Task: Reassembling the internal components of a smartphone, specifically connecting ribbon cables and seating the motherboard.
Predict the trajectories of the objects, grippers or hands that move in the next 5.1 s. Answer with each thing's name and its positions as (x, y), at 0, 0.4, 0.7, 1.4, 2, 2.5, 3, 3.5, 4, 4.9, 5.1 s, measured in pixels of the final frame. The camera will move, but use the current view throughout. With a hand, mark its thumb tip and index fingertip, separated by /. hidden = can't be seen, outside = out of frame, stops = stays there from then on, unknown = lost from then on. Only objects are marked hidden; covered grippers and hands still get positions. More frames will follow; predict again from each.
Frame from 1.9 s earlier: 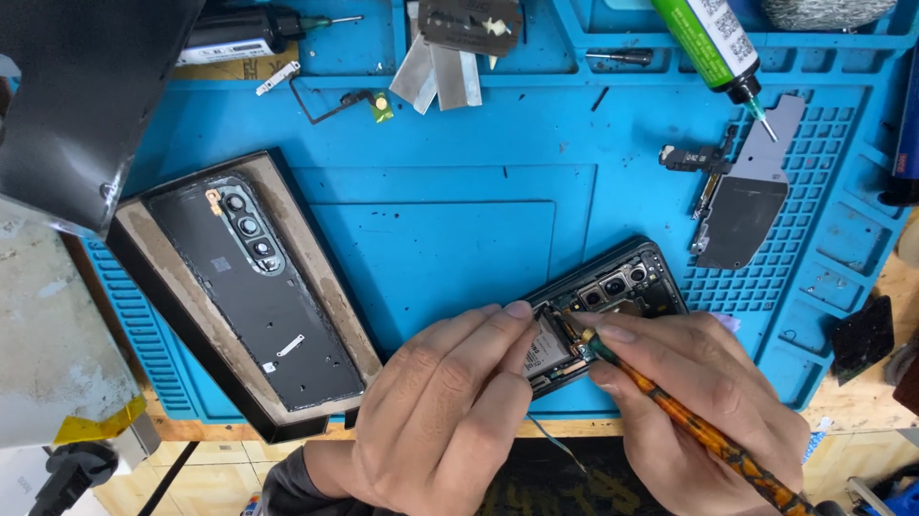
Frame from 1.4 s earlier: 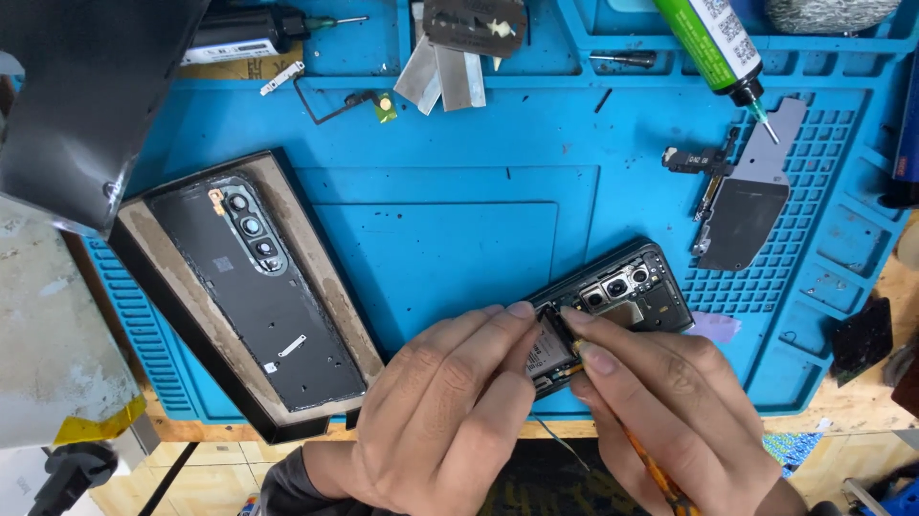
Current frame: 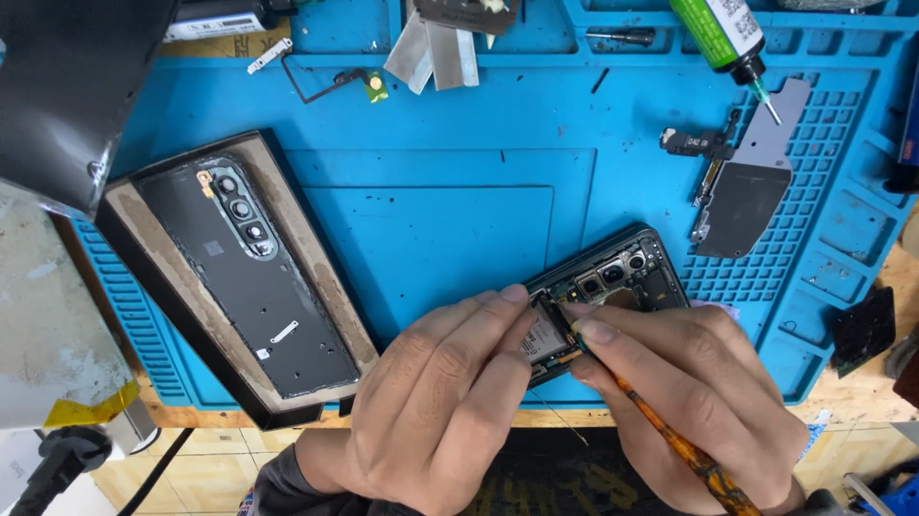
orange and black patterned precision tool: (662, 427) (726, 416) (690, 435) (745, 396) (729, 397) (714, 393) (754, 319) (738, 284) (774, 293) (799, 300) (810, 260)
opened smartphone with exposed motherboard: (572, 311) (568, 318) (570, 319) (571, 321) (557, 303) (543, 300) (543, 300) (543, 313) (564, 321) (586, 325) (606, 331)
thin black ribbon cable with orange connector: (560, 416) (558, 411) (562, 411) (560, 415) (538, 422) (516, 416) (515, 423) hidden hidden (551, 415) (577, 399)
left hand: (544, 316)/(525, 339) (544, 310)/(527, 341) (541, 317)/(528, 340) (540, 322)/(526, 346) (535, 323)/(510, 351) (524, 315)/(501, 350) (527, 318)/(502, 340) (531, 319)/(498, 348) (552, 346)/(536, 339) (539, 338)/(548, 324) (560, 338)/(574, 309)
right hand: (565, 391)/(588, 340) (595, 371)/(616, 316) (576, 372)/(602, 332) (610, 349)/(627, 298) (605, 359)/(617, 302) (593, 360)/(588, 312) (617, 315)/(567, 269) (603, 314)/(559, 273) (630, 322)/(591, 278) (643, 319)/(582, 285) (634, 318)/(591, 269)

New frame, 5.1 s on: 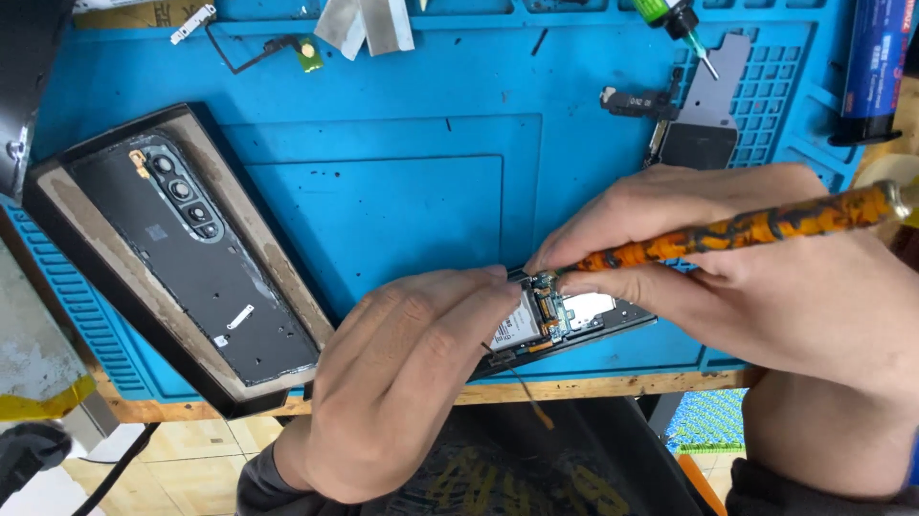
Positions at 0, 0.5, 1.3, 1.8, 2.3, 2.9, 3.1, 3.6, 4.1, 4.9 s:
orange and black patterned precision tool: (732, 232) (672, 175) (667, 185) (669, 183) (696, 195) (700, 176) (672, 165) (645, 161) (643, 158) (664, 164)
opened smartphone with exposed motherboard: (546, 311) (596, 320) (616, 331) (614, 336) (610, 340) (612, 335) stops
thin black ribbon cable with orange connector: (518, 378) (566, 365) (592, 375) (585, 383) (579, 387) (585, 382) stops
left hand: (503, 320)/(514, 290) (547, 317)/(554, 280) (579, 311)/(574, 289) (575, 334)/(572, 297) (570, 336)/(574, 303) (573, 330)/(573, 302) (577, 327)/(575, 299) stops
right hand: (576, 297)/(533, 251) (576, 277)/(575, 251) (595, 291)/(595, 264) (590, 292)/(597, 270) (602, 298)/(600, 288) (599, 292)/(601, 283) (583, 289)/(593, 272) (583, 284)/(585, 260) (582, 282)/(583, 257) (593, 282)/(593, 263)

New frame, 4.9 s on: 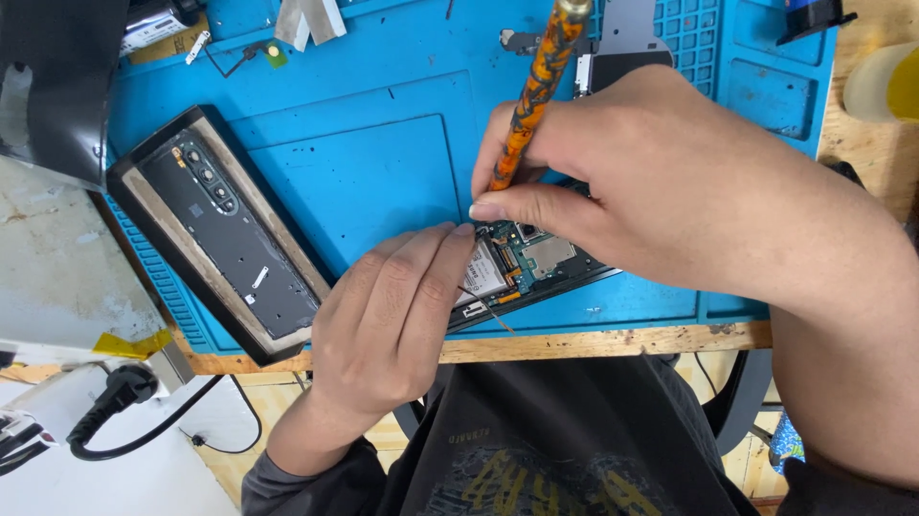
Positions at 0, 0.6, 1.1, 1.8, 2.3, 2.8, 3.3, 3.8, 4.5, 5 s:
orange and black patterned precision tool: (533, 97) (548, 104) (558, 99) (586, 109) (590, 144) (583, 144) (558, 113) (550, 106) (548, 106) (551, 121)
opened smartphone with exposed motherboard: (505, 261) (507, 264) (509, 265) (494, 274) (480, 268) (471, 261) (507, 266) (526, 268) stops
thin black ribbon cable with orange connector: (480, 301) (481, 303) (484, 301) (471, 277) (450, 251) (418, 338) (474, 344) (493, 346) stops
left hand: (464, 255)/(464, 230) (463, 258)/(464, 230) (475, 255)/(464, 231) (456, 283)/(444, 246) (442, 271)/(409, 297) (429, 257)/(412, 277) (473, 251)/(460, 270) (484, 257)/(472, 279) (487, 255)/(471, 281) (490, 258)/(478, 270)
right hand: (485, 215)/(493, 202) (492, 218)/(492, 207) (495, 223)/(490, 208) (492, 218)/(513, 227) (493, 235)/(461, 220) (495, 230)/(515, 239) (478, 227)/(502, 237) (486, 229)/(541, 237) (490, 222)/(507, 227) (496, 230)/(500, 240)

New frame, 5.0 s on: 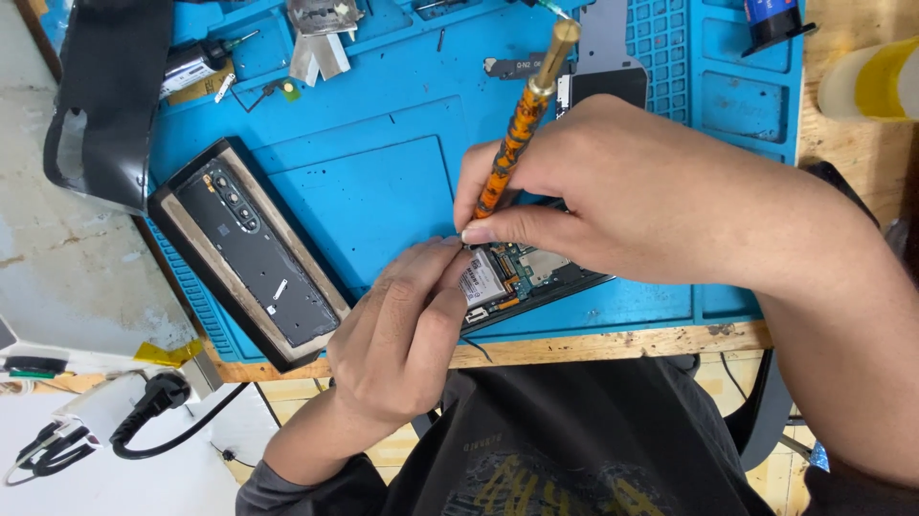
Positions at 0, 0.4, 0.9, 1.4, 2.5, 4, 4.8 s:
orange and black patterned precision tool: (517, 135) (518, 130) (532, 176) (527, 166) (481, 136) (614, 160) (551, 144)
opened smartphone with exposed motherboard: (503, 272) (505, 272) (497, 266) (488, 260) (518, 275) (494, 277) (502, 271)
thin black ribbon cable with orange connector: (475, 345) (473, 347) (464, 345) (459, 342) (499, 311) (473, 299) (483, 298)
left hand: (465, 262)/(453, 273) (466, 261)/(453, 276) (460, 259)/(445, 269) (464, 248)/(441, 284) (461, 265)/(479, 261) (445, 265)/(472, 275) (474, 288)/(469, 268)
right hand: (471, 236)/(479, 246) (473, 235)/(485, 244) (483, 233)/(470, 249) (474, 239)/(479, 255) (469, 237)/(520, 248) (508, 232)/(519, 238) (485, 233)/(488, 226)

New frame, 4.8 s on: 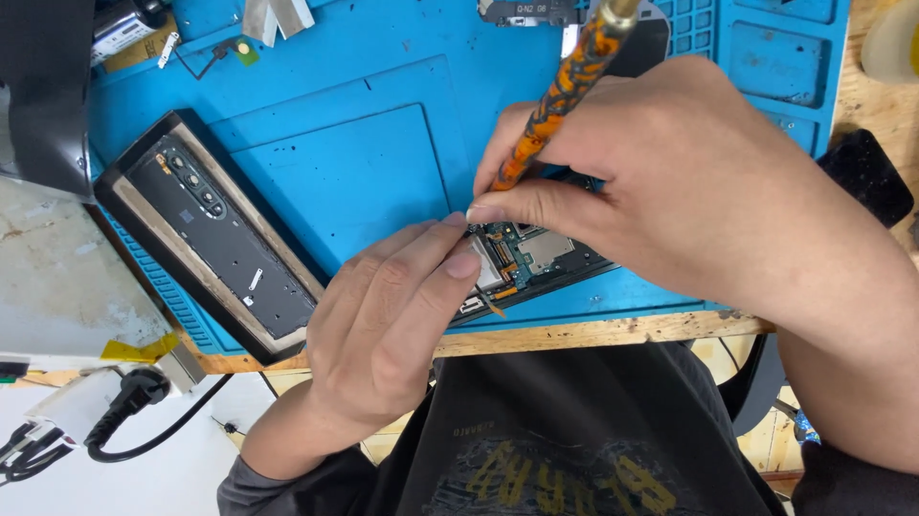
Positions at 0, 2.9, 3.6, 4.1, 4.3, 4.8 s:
orange and black patterned precision tool: (557, 103) (612, 173) (546, 454) (512, 436) (528, 439) (548, 444)
opened smartphone with exposed motherboard: (500, 259) (486, 260) (424, 297) (477, 255) (486, 255) (497, 262)
thin black ribbon cable with orange connector: (478, 291) (465, 240) (404, 301) (439, 288) (452, 290) (441, 278)
left hand: (467, 278)/(461, 257) (419, 267)/(405, 267) (399, 325)/(398, 295) (434, 300)/(432, 296) (433, 284)/(423, 265) (442, 279)/(423, 208)
right hand: (479, 214)/(482, 204) (715, 255)/(687, 200) (428, 312)/(447, 313) (464, 350)/(463, 320) (474, 394)/(463, 293) (490, 360)/(469, 302)

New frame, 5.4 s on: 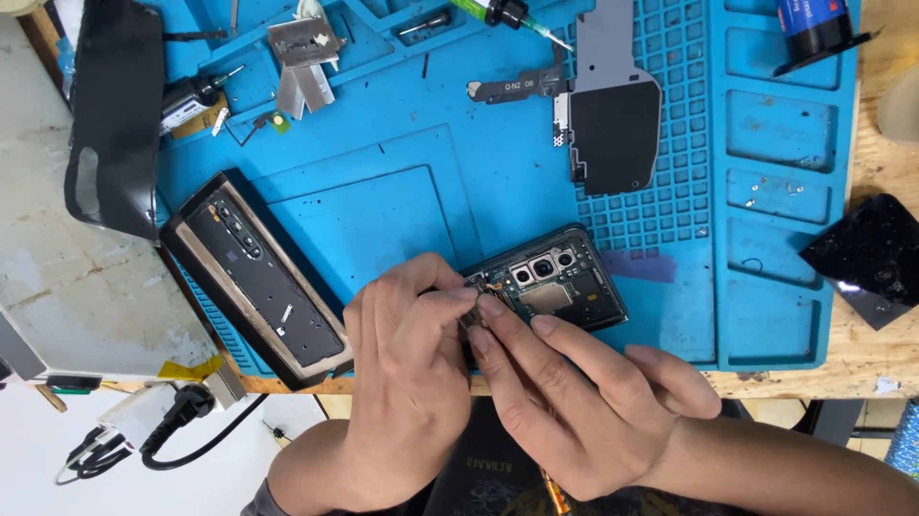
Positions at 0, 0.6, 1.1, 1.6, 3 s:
orange and black patterned precision tool: (553, 490) (556, 483) (549, 469) (553, 464) (625, 209)
opened smartphone with exposed motherboard: (514, 297) (509, 292) (506, 293) (512, 291) (464, 255)
thin black ribbon cable with orange connector: (471, 315) (470, 318) (467, 315) (468, 318) (441, 274)
left hand: (442, 301)/(467, 302) (451, 301)/(457, 309) (444, 298)/(448, 314) (454, 295)/(453, 310) (418, 279)/(433, 276)
right hand: (504, 373)/(478, 338) (497, 355)/(479, 327) (496, 352)/(471, 321) (499, 362)/(480, 327) (525, 262)/(472, 221)

